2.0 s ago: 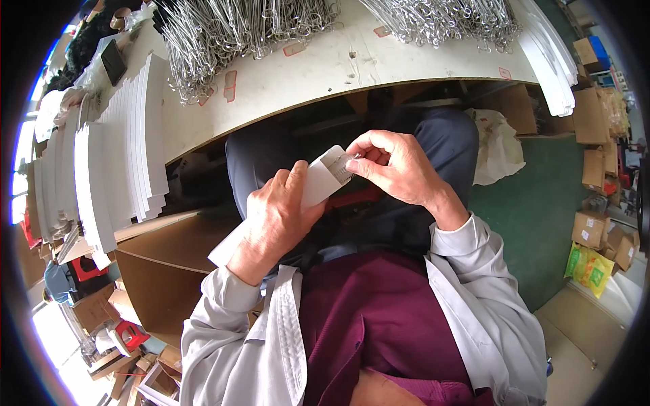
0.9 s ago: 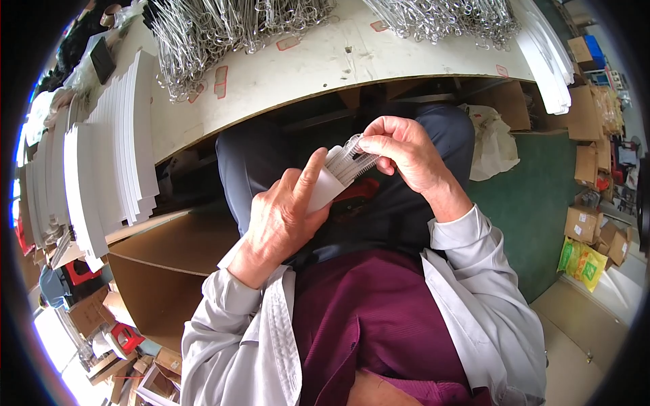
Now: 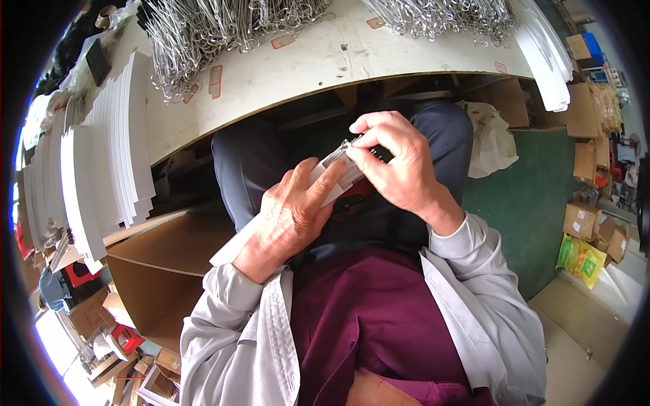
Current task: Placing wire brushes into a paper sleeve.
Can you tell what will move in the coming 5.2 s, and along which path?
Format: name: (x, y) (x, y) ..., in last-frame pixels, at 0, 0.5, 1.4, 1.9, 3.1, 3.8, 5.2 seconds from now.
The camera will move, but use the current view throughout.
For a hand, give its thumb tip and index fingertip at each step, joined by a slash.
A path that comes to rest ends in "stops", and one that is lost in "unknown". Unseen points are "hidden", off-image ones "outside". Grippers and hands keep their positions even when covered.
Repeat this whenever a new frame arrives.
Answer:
white paper sleeve: (281, 208) (281, 212) (291, 204) (291, 206) (292, 212) (286, 206) (94, 184)
left hand: (328, 204)/(338, 162) (330, 202)/(322, 157) (325, 195)/(307, 153) (329, 193)/(311, 150) (327, 196)/(303, 163) (320, 186)/(295, 155) (102, 195)/(95, 191)
right hand: (355, 149)/(363, 146) (338, 165)/(343, 156) (330, 192)/(330, 157) (333, 177)/(325, 157) (320, 165)/(324, 168) (311, 176)/(309, 153) (327, 73)/(327, 71)

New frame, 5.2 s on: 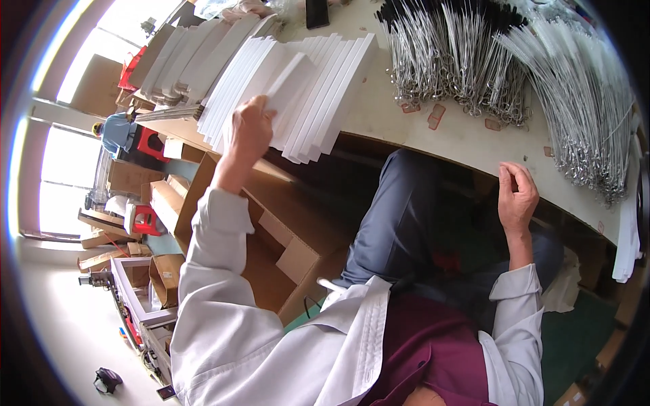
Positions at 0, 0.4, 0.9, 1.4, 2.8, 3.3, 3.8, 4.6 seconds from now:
white paper sleeve: (272, 96) (246, 80) hidden hidden hidden hidden hidden hidden
left hand: (273, 111)/(268, 102) (267, 86)/(255, 76) (390, 132)/(384, 134) (438, 146)/(440, 136) (434, 142)/(440, 131) (434, 142)/(439, 132) (459, 159)/(470, 152) (496, 178)/(511, 171)
right hand: (505, 168)/(505, 166) (505, 170)/(507, 168) (510, 176)/(512, 176) (603, 250)/(614, 248) unknown

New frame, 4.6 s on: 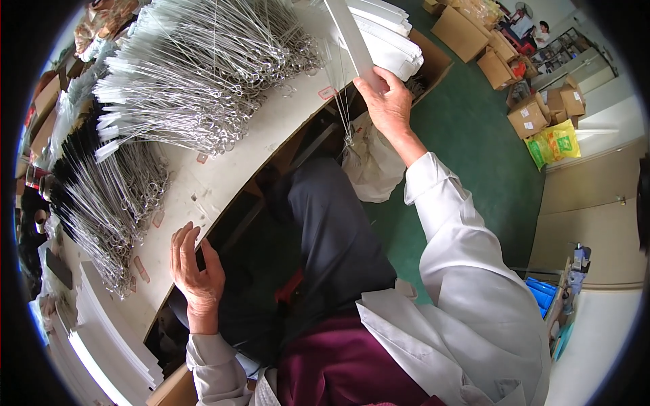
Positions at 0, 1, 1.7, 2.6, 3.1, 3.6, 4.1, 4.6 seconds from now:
white paper sleeve: (352, 36) (214, 285) (208, 293) (208, 302) (209, 303) (202, 290) (186, 270) (169, 247)
left hand: (201, 242)/(195, 228) (248, 282)/(227, 236) (238, 283)/(210, 253) (241, 285)/(221, 259) (238, 282)/(216, 255) (225, 295)/(194, 269) (197, 289)/(165, 265) (173, 259)/(149, 246)
right hand: (355, 82)/(373, 71) (283, 268)/(255, 247) (257, 258)/(247, 229) (251, 255)/(254, 257) (253, 275)/(222, 247) (243, 267)/(216, 238) (226, 245)/(200, 217) (199, 222)/(175, 204)

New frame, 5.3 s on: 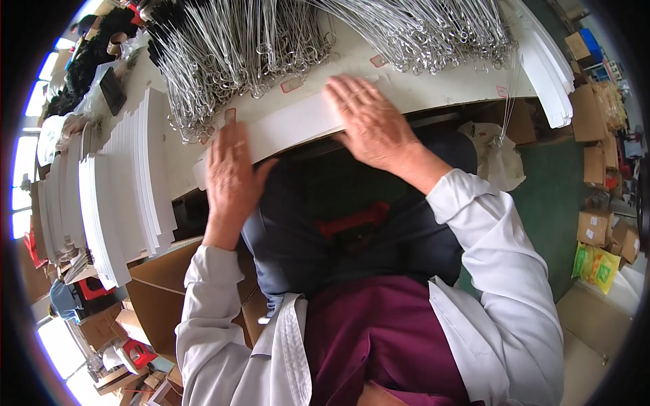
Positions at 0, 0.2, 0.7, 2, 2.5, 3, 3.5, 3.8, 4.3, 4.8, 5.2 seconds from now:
white paper sleeve: (287, 124) (287, 125) (274, 209) (306, 252) (306, 256) (307, 258) (313, 256) (312, 257) (315, 255) (312, 258) (309, 257)
left hand: (271, 161)/(244, 122) (240, 175)/(213, 146) (301, 212)/(287, 171) (347, 228)/(335, 194) (344, 226)/(329, 195) (344, 226)/(319, 188) (346, 227)/(328, 200) (348, 228)/(327, 200) (347, 231)/(330, 199) (347, 232)/(327, 199) (343, 231)/(324, 198)
right hand: (334, 129)/(327, 88) (349, 127)/(353, 80) (343, 175)/(327, 154) (338, 215)/(339, 209) (341, 212)/(340, 193) (334, 210)/(335, 205) (341, 200)/(345, 206) (335, 209)/(344, 207) (342, 200)/(347, 208) (338, 205)/(345, 209) (332, 225)/(331, 198)

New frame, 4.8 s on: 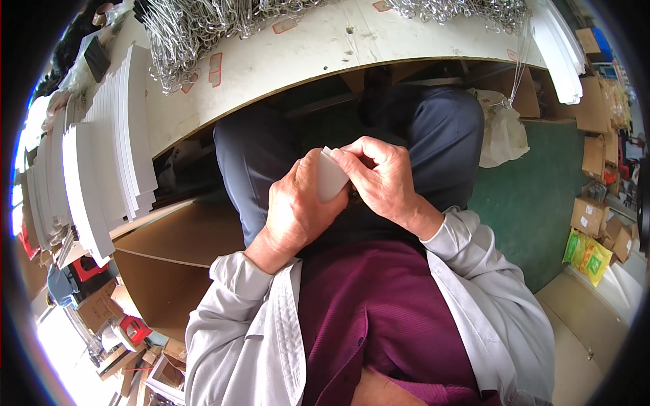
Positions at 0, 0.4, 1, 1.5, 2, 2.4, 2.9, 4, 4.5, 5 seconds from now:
white paper sleeve: (304, 213) (300, 212) (298, 211) (292, 202) (260, 199) (230, 115) (207, 106) (246, 68) stops
bunch of white wire brushes: (521, 57) (521, 57) (521, 57) (521, 57) (521, 57) (527, 68) (523, 52) (545, 72) (552, 90) (561, 121)
left hand: (342, 186)/(322, 148) (339, 185)/(319, 147) (331, 181)/(316, 147) (326, 176)/(311, 145) (294, 162)/(281, 118) (278, 104)/(261, 48) (282, 59)/(258, 21) (368, 83)/(375, 56) (470, 137)/(475, 121) (479, 146)/(476, 148)
right hand: (335, 154)/(341, 159) (326, 176)/(327, 146) (322, 180)/(323, 147) (319, 175)/(317, 147) (504, 105)/(523, 105) (507, 95)/(508, 91) (510, 92)/(504, 90) (532, 105)/(520, 103) (508, 130)/(494, 123) (498, 141)/(490, 129)

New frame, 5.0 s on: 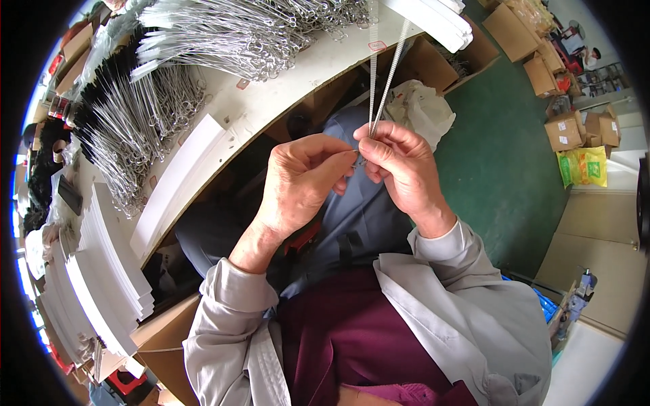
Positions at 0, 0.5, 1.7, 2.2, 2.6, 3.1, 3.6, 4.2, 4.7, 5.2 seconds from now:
bunch of white wire brushes: (382, 86) (382, 138) (423, 41) outside outside outside outside outside (277, 64) (237, 113)
left hand: (351, 157)/(354, 159) (335, 163)/(341, 161) (335, 192)/(336, 182) (355, 203)/(355, 197) (355, 200)/(352, 197) (356, 199)/(348, 201) (355, 199)/(344, 202) (333, 193)/(329, 191) (167, 166)/(167, 169) (173, 158)/(166, 152)
right hand: (366, 142)/(356, 136) (379, 142)/(368, 162) (410, 49)/(393, 58) outside/(363, 9) outside outside outside outside (315, 86)/(305, 98) (288, 134)/(267, 118)

